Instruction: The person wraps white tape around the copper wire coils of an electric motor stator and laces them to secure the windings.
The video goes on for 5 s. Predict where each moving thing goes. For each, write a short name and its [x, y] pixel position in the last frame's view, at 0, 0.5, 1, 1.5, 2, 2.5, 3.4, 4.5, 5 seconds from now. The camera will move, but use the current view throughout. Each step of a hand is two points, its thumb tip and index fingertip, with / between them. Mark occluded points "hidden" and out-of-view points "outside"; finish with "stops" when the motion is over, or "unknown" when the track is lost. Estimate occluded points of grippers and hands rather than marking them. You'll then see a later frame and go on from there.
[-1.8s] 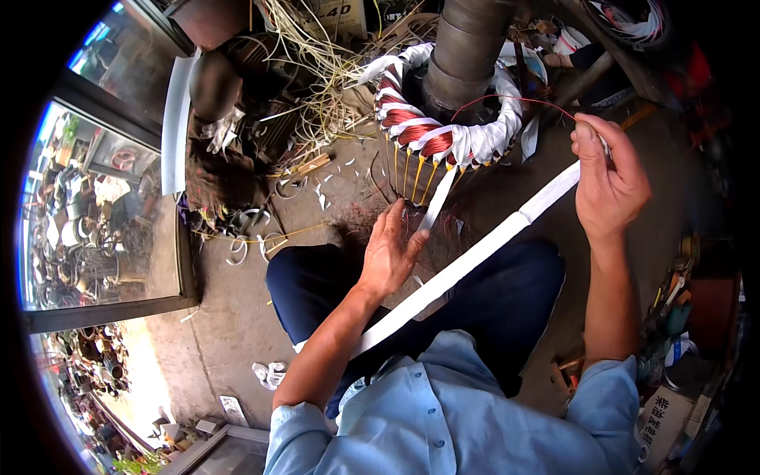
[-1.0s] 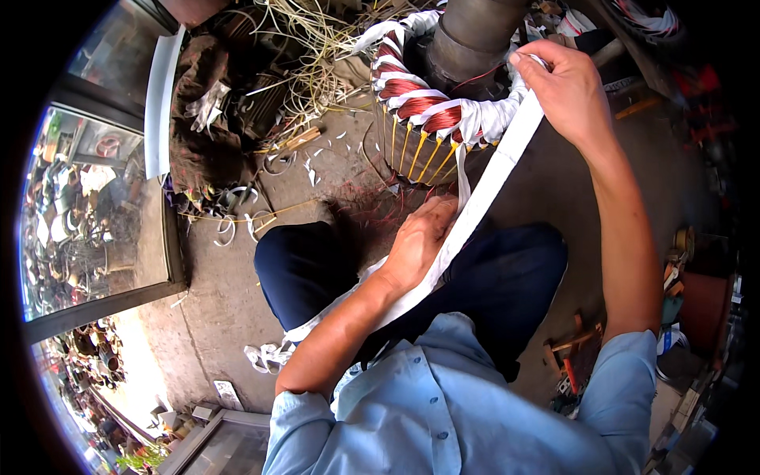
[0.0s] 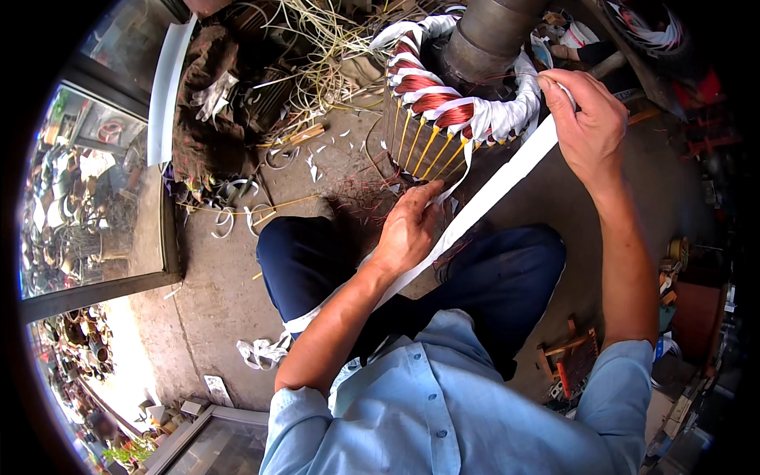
white cloth tape: [481, 204] [437, 205] [451, 206] [435, 170] [446, 241] [459, 262] [434, 218] [395, 206] [455, 255]
thin red wire needle: [505, 74] [320, 193] [221, 288] [187, 331] hidden hidden hidden hidden hidden
left hand: [431, 207]/[436, 185] [412, 179]/[420, 144] [443, 196]/[434, 183] [186, 351]/[204, 361] [175, 355]/[175, 348] [425, 172]/[425, 181] [190, 313]/[202, 317] [185, 416]/[190, 421] [353, 149]/[371, 158]
right hand: [546, 81]/[549, 74] [481, 86]/[486, 85] [485, 101]/[485, 80] [440, 249]/[422, 226] [402, 377]/[377, 356] [429, 419]/[415, 412] [426, 335]/[412, 331] [407, 312]/[388, 292] [431, 359]/[414, 339]

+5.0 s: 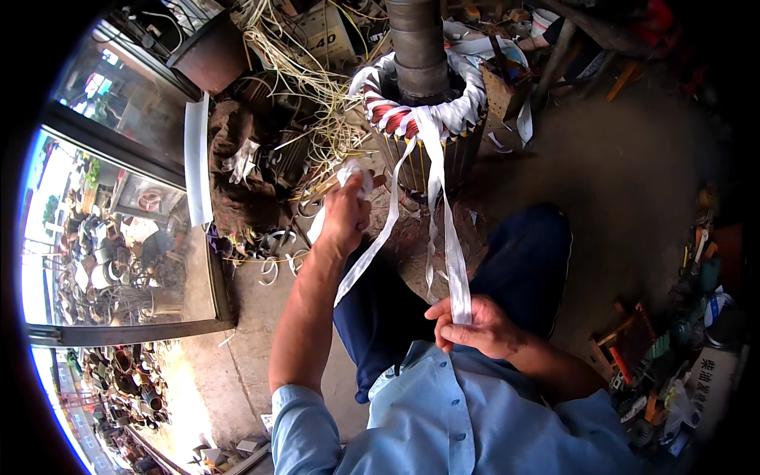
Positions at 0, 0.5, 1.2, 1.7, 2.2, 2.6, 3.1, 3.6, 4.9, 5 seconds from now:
white cloth tape: [451, 237] [348, 203] [373, 245] [386, 213] [381, 223] [392, 243] [362, 236] [364, 234] [355, 238] [351, 243]
left hand: [356, 174]/[373, 179] [267, 286]/[273, 299] [319, 232]/[332, 236] [363, 272]/[364, 277] [308, 330]/[312, 333] [315, 321]/[320, 325] [317, 339]/[321, 343] [307, 344]/[311, 347] [285, 336]/[291, 348] [276, 346]/[282, 357]
right hand: [444, 331]/[428, 317] [452, 295]/[438, 279] [446, 327]/[410, 285] [473, 79]/[433, 87] [442, 46]/[454, 30] [478, 187]/[489, 174] [428, 204]/[425, 207] [494, 75]/[500, 66] [407, 76]/[401, 79] [409, 84]/[406, 88]

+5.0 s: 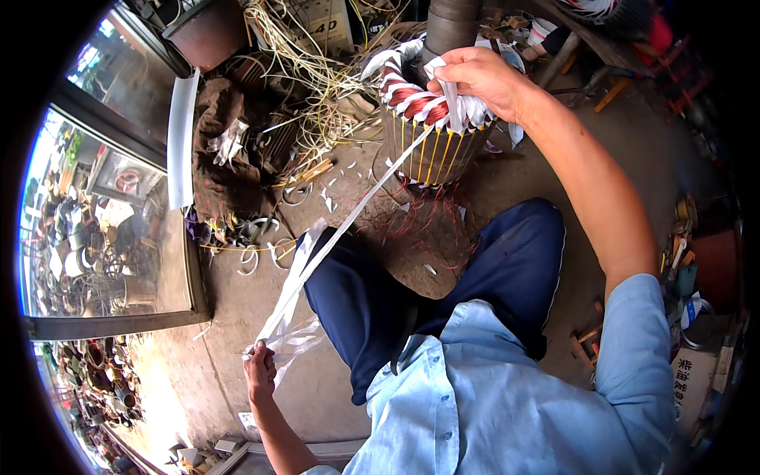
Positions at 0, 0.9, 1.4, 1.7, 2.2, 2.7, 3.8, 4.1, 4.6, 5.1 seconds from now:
white cloth tape: [338, 234] [338, 285] [488, 321] [513, 325] [438, 347] [489, 180] [464, 251] [514, 181] [506, 166] [505, 137]
thin red wire needle: hidden hidden hidden hidden hidden hidden [442, 169] [487, 68] [474, 78] [459, 71]
left hand: [261, 343]/[267, 355] [275, 405]/[280, 414] [278, 378]/[273, 383] [271, 368]/[267, 372] [239, 288]/[246, 284] [306, 210]/[335, 198] [372, 192]/[388, 178] [446, 157]/[432, 154] [455, 136]/[462, 141] [470, 150]/[477, 155]
right hand: [434, 71]/[427, 74] [391, 212]/[391, 208] [559, 283]/[549, 275] [635, 265]/[625, 270] [595, 208]/[597, 196] [416, 271]/[412, 263] [495, 186]/[500, 178] [549, 95]/[556, 87] [518, 78]/[522, 75] [498, 51]/[504, 54]

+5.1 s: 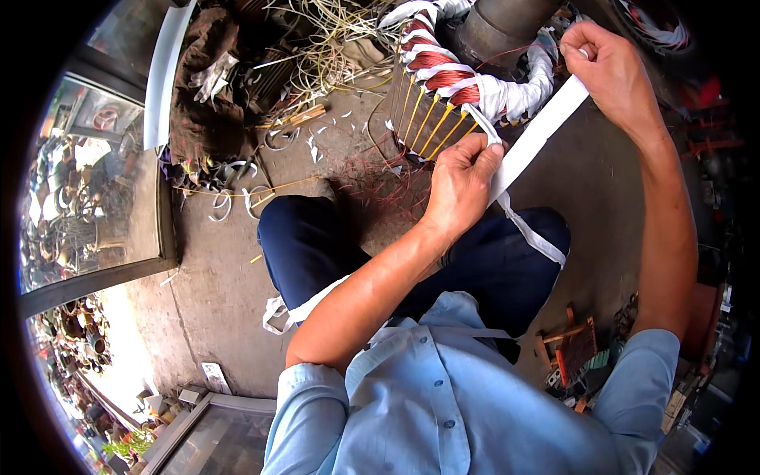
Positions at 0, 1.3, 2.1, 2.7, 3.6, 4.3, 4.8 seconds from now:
white cloth tape: [534, 137] [539, 150] [488, 156] [467, 139] [417, 175] [470, 208] [312, 197]
thin red wire needle: [511, 51] [533, 43] hidden hidden hidden hidden hidden
left hand: [497, 148]/[502, 153] [509, 171]/[510, 178] [461, 169]/[465, 177] [460, 161]/[455, 147] [174, 395]/[172, 387] [383, 167]/[385, 187] [195, 421]/[200, 426]
right hand: [568, 47]/[572, 53] [580, 60]/[582, 47] [510, 68]/[514, 69] [502, 76]/[499, 51] [418, 301]/[394, 274] [480, 382]/[467, 380] [486, 311]/[450, 282]

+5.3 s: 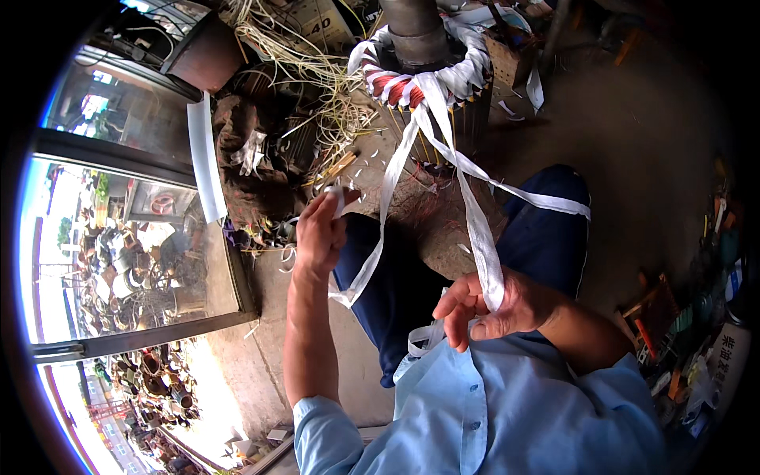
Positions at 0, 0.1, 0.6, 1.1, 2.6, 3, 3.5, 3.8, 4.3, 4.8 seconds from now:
white cloth tape: [473, 214] [480, 213] [469, 197] [454, 189] [349, 238] [407, 182] [424, 177] [408, 201] [364, 247] [368, 249]
left hand: [330, 196]/[345, 197] [376, 149]/[386, 158] [323, 280]/[328, 292] [278, 369]/[286, 376] [286, 350]/[295, 357] [384, 202]/[379, 208] [409, 233]/[399, 243] [387, 268]/[377, 278] [334, 338]/[335, 345] [338, 381]/[339, 385]
right hand: [475, 339]/[441, 317] [487, 345]/[456, 320] [476, 283]/[452, 271] [451, 270]/[434, 264] [492, 251]/[431, 200] [460, 35]/outside [535, 31]/outside [485, 28]/[465, 14] [411, 25]/[391, 14] [416, 64]/[403, 61]

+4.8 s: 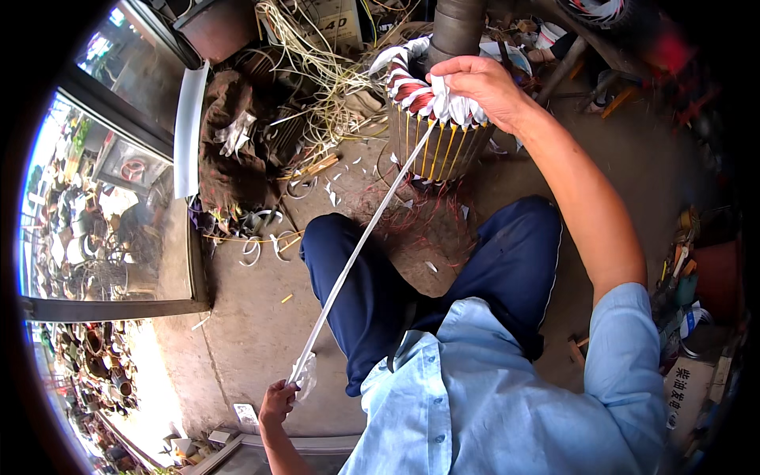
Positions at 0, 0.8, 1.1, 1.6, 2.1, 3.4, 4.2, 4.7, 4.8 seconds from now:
white cloth tape: [360, 247] [370, 245] [377, 230] [399, 192] [474, 218] [460, 169] [456, 182] [437, 166] [437, 162]
thin red wire needle: hidden hidden hidden hidden [474, 126] [466, 82] [502, 83] [493, 86] [485, 88]
left hand: [295, 385]/[296, 390] [285, 405]/[283, 413] [254, 337]/[266, 343] [343, 205]/[373, 196] [404, 202]/[372, 175] [397, 220]/[392, 211] [395, 200]/[395, 186] [393, 200]/[395, 182] [392, 198]/[396, 179]
right hand: [445, 80]/[432, 75] [434, 89]/[433, 80] [401, 190]/[392, 172] [438, 250]/[428, 247] [526, 155]/[531, 144] [493, 64]/[500, 69] [525, 66]/[525, 67] [506, 74]/[507, 72] [496, 79]/[497, 76]

